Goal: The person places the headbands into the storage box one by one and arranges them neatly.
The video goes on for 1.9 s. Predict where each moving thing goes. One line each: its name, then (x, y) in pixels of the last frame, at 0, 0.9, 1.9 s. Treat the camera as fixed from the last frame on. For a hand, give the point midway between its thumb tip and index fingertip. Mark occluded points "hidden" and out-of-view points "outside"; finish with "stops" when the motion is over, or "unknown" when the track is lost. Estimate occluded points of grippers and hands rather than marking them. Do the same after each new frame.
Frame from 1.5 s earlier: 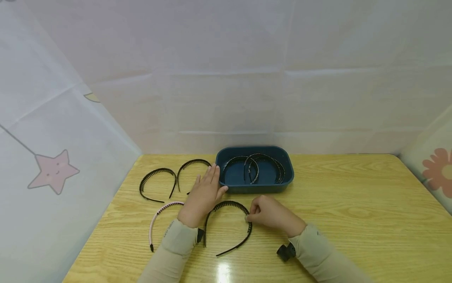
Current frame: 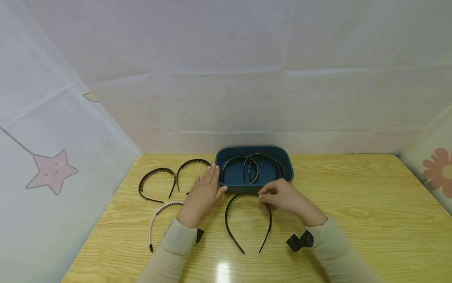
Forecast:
black toothed headband: (249, 220) (261, 186) (254, 156)
right hand: (252, 198) (271, 171) (269, 153)

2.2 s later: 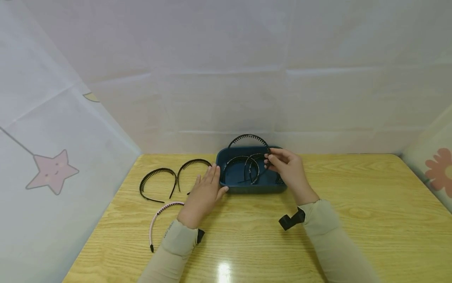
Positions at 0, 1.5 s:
black toothed headband: (249, 156) (243, 168)
right hand: (263, 153) (252, 163)

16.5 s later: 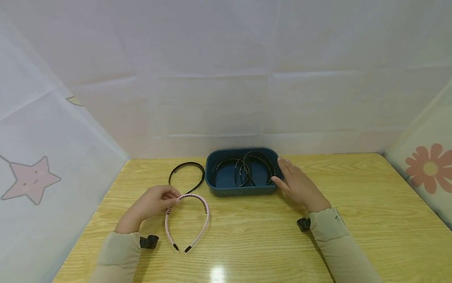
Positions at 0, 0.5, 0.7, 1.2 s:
pink headband: (187, 221) (195, 211) (197, 206) (204, 189)
left hand: (174, 200) (179, 194) (179, 190) (183, 176)

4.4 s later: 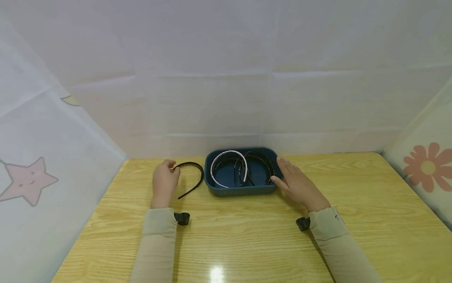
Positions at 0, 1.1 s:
left hand: (171, 165) (163, 179)

